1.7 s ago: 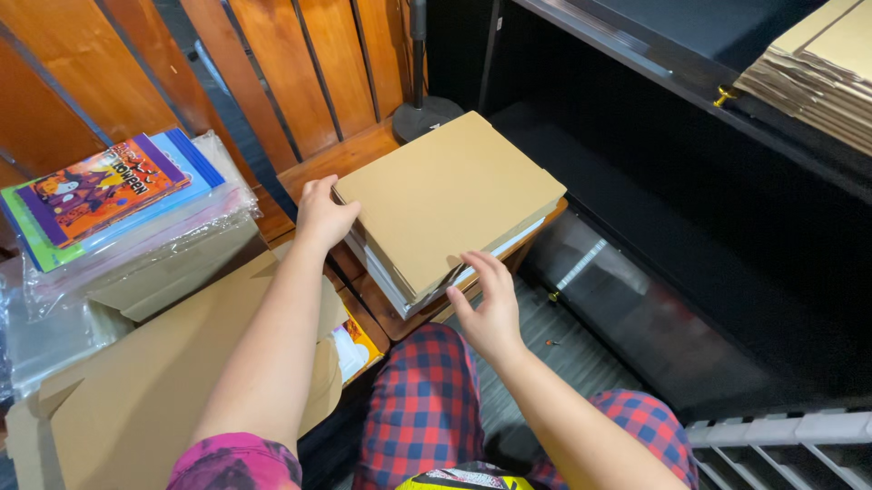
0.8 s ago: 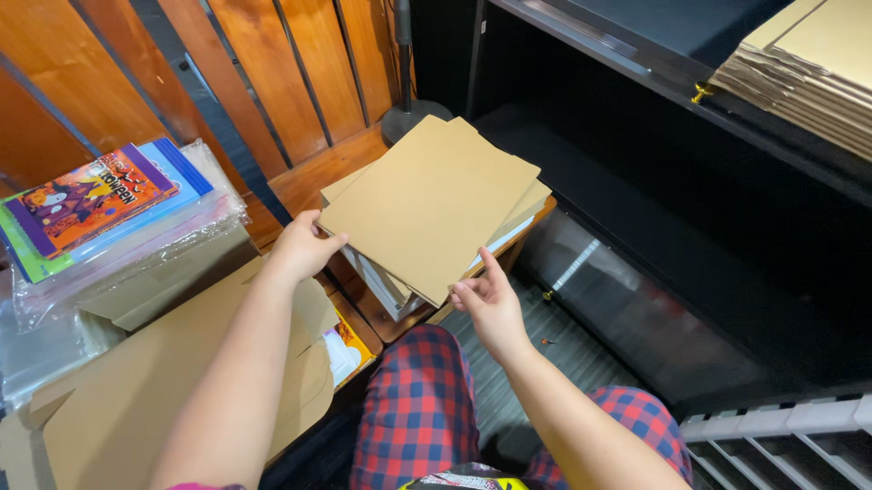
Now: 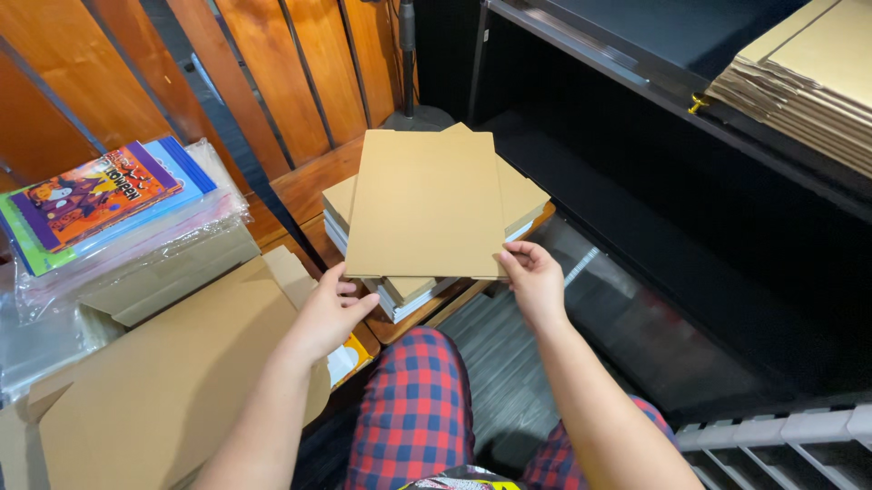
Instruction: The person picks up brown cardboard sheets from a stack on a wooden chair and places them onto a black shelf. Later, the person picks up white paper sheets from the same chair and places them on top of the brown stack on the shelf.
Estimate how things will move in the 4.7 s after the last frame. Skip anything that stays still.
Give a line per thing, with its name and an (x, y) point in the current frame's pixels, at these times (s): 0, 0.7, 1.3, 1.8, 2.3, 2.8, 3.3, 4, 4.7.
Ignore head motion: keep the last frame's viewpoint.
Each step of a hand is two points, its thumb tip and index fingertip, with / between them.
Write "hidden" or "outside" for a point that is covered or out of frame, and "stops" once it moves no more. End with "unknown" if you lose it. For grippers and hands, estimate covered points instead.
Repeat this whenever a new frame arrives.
flat brown cardboard sheet: (426, 201) (428, 197) (428, 196) (428, 197) (455, 160) (701, 29) outside outside outside
left hand: (381, 298)/(342, 271) (398, 279)/(368, 249) (397, 279)/(367, 250) (382, 275)/(360, 250) (397, 242)/(371, 218) (567, 128)/(553, 87) (798, 66)/(796, 27) (817, 72)/(814, 50) (802, 74)/(808, 56)
right hand: (500, 253)/(507, 246) (479, 276)/(490, 244) (478, 276)/(489, 244) (485, 273)/(503, 243) (520, 237)/(541, 206) (762, 170)/(814, 137) outside outside outside

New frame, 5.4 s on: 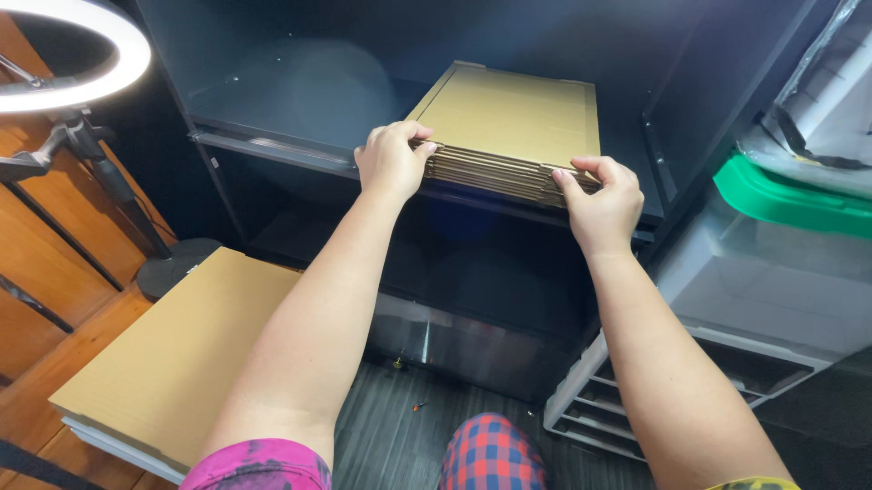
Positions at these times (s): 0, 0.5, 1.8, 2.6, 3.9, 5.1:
flat brown cardboard sheet: (511, 112) (511, 112) (342, 167) stops
flat brown cardboard sheet: (188, 351) (188, 351) (188, 351) (188, 351) (213, 342) (179, 356)
left hand: (431, 147)/(431, 138) (431, 149)/(430, 140) (227, 395)/(220, 382) (244, 396)/(218, 371) (94, 384)/(64, 376) (88, 448)/(55, 442)
right hand: (558, 176)/(574, 161) (559, 176)/(575, 165) (429, 402)/(423, 397) (426, 411)/(424, 402) (300, 419)/(295, 397) (250, 427)/(283, 366)

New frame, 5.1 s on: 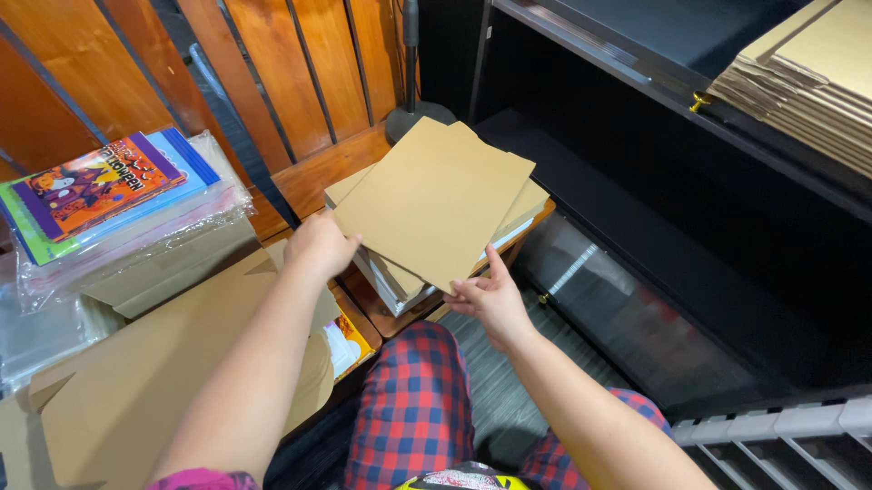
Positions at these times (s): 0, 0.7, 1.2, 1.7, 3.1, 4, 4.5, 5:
flat brown cardboard sheet: (433, 200) (428, 193) (429, 191) (427, 190) (550, 84) outside outside outside
left hand: (355, 238)/(334, 223) (370, 235)/(369, 247) (348, 240)/(357, 257) (346, 231)/(339, 228) (435, 179)/(412, 148) (788, 89)/(754, 61) (776, 67)/(767, 36) (794, 56)/(788, 45)
right hand: (455, 285)/(490, 249) (491, 260)/(501, 236) (491, 258)/(501, 235) (486, 260)/(500, 237) (627, 189)/(645, 156) outside outside outside

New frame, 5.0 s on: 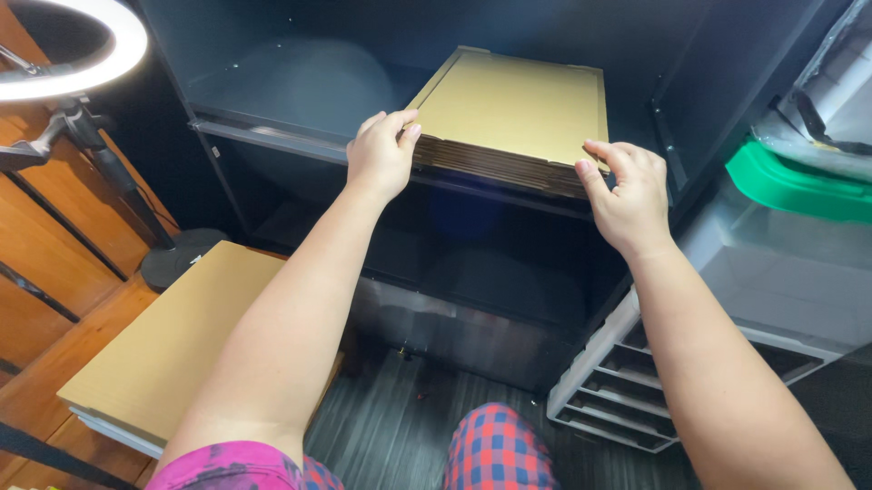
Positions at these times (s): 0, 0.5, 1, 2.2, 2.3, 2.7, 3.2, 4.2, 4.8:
flat brown cardboard sheet: (511, 106) (514, 102) (515, 99) (439, 112) stops
left hand: (416, 125)/(415, 116) (422, 117)/(418, 114) (423, 119)/(419, 113) (262, 312)/(254, 299) (210, 362)/(200, 351) (152, 425)/(157, 427) (199, 447)/(185, 433) (202, 452)/(184, 429) (99, 393)/(76, 380)
right hand: (580, 162)/(586, 143) (580, 153)/(586, 137) (580, 152)/(589, 137) (500, 246)/(500, 238) (469, 273)/(470, 257) (380, 368)/(370, 366) (393, 422)/(391, 415) (393, 431)/(393, 427) (296, 417)/(292, 399)

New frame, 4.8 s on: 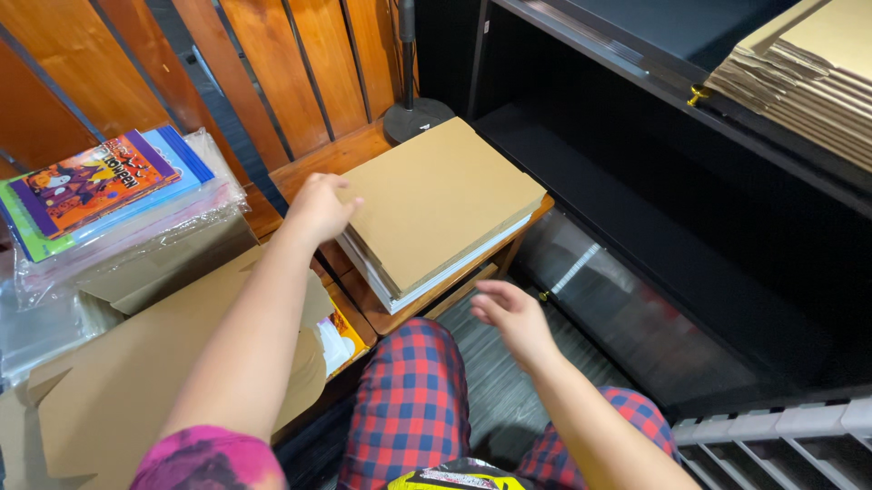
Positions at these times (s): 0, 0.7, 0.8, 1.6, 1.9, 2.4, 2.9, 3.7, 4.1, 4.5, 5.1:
flat brown cardboard sheet: (439, 199) (433, 196) (434, 195) (426, 194) (421, 199) (421, 199) (421, 199) (600, 50) outside outside outside
left hand: (358, 205)/(345, 188) (343, 198)/(325, 183) (345, 200)/(324, 185) (366, 265)/(335, 251) (373, 284)/(341, 272) (368, 267)/(337, 247) (366, 264)/(337, 245) (515, 154)/(467, 97) (705, 80)/(663, 23) (808, 79)/(767, 31) (813, 70)/(767, 28)
right hand: (477, 300)/(477, 284) (423, 287)/(450, 261) (424, 288)/(453, 261) (479, 262)/(499, 234) (490, 257)/(501, 230) (489, 258)/(503, 235) (490, 255)/(502, 231) (696, 151)/(724, 113) outside outside outside

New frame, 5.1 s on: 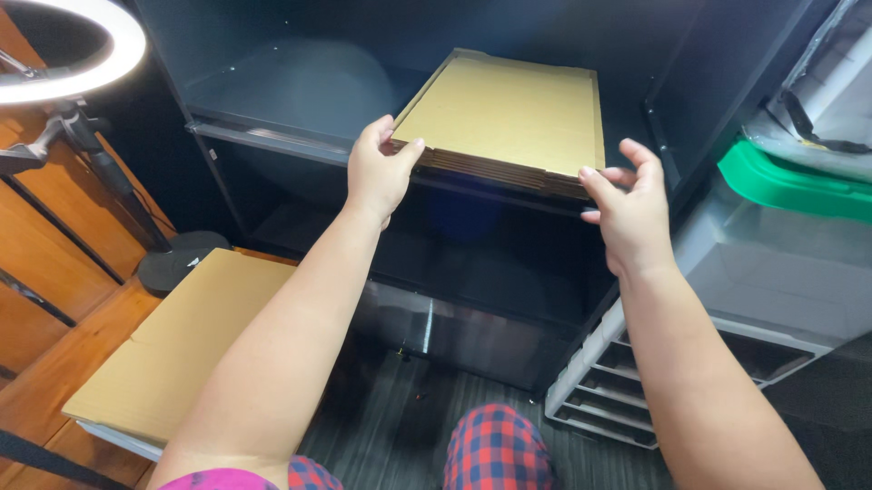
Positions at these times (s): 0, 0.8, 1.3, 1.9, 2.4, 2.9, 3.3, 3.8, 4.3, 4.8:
left hand: (422, 141)/(388, 119) (419, 132)/(410, 114) (422, 124)/(416, 112) (424, 125)/(416, 115) (421, 124)/(417, 114) (421, 128)/(423, 115) (337, 219)/(333, 207) (182, 397)/(170, 397) (220, 439)/(205, 422) (215, 438)/(202, 426)
right hand: (585, 168)/(629, 145) (586, 165)/(589, 145) (588, 154)/(587, 140) (587, 150)/(583, 140) (584, 153)/(585, 143) (584, 159)/(587, 145) (531, 208)/(539, 194) (392, 310)/(383, 292) (285, 381)/(272, 365) (257, 408)/(245, 382)

